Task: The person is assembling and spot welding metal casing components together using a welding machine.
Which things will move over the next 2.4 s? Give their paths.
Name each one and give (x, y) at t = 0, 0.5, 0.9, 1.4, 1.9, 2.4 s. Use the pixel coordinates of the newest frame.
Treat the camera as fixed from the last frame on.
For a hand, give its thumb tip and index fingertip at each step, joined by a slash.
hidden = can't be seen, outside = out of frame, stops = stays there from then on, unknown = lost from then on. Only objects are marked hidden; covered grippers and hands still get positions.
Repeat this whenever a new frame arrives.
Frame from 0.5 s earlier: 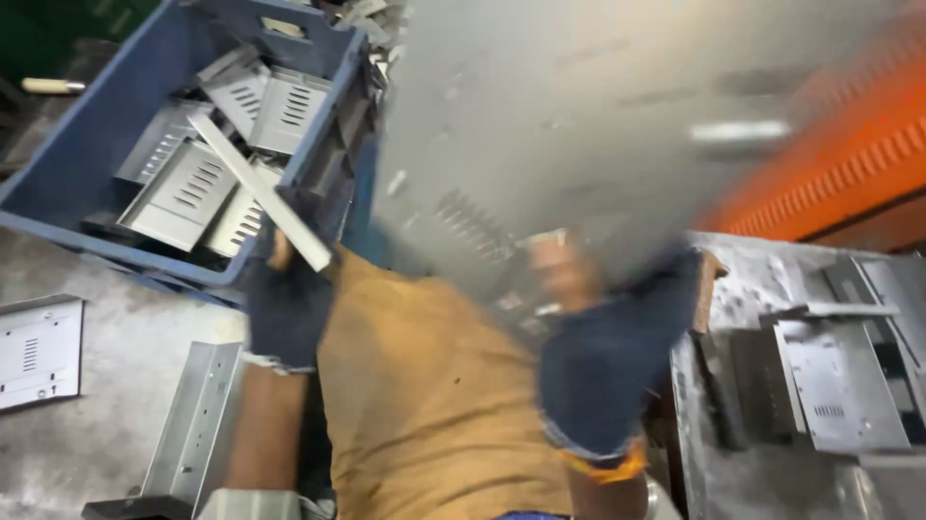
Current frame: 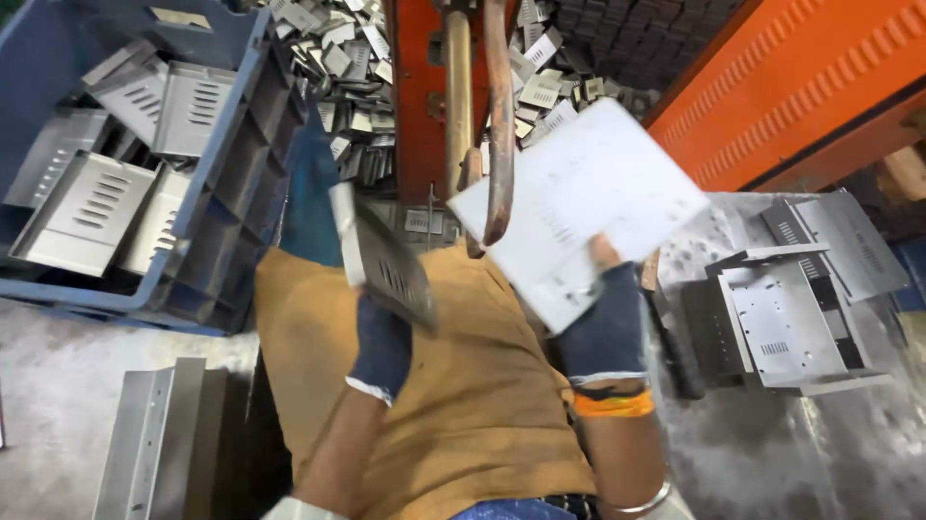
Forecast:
large perforated metal casing plate: (579, 209) (556, 222) (549, 226) (552, 221) (550, 181) (549, 175)
small vented metal side panel: (383, 260) (443, 288) (456, 298) (453, 270) (450, 241) (447, 208)
left hand: (382, 282)/(408, 269) (413, 270)/(455, 284) (423, 259)/(459, 244) (426, 254)/(462, 234) (485, 268)/(435, 218) (483, 241)/(427, 199)
right hand: (601, 239)/(596, 201) (542, 284)/(559, 247) (538, 284)/(549, 248) (541, 282)/(560, 250) (548, 239)/(565, 208) (548, 222)/(570, 195)

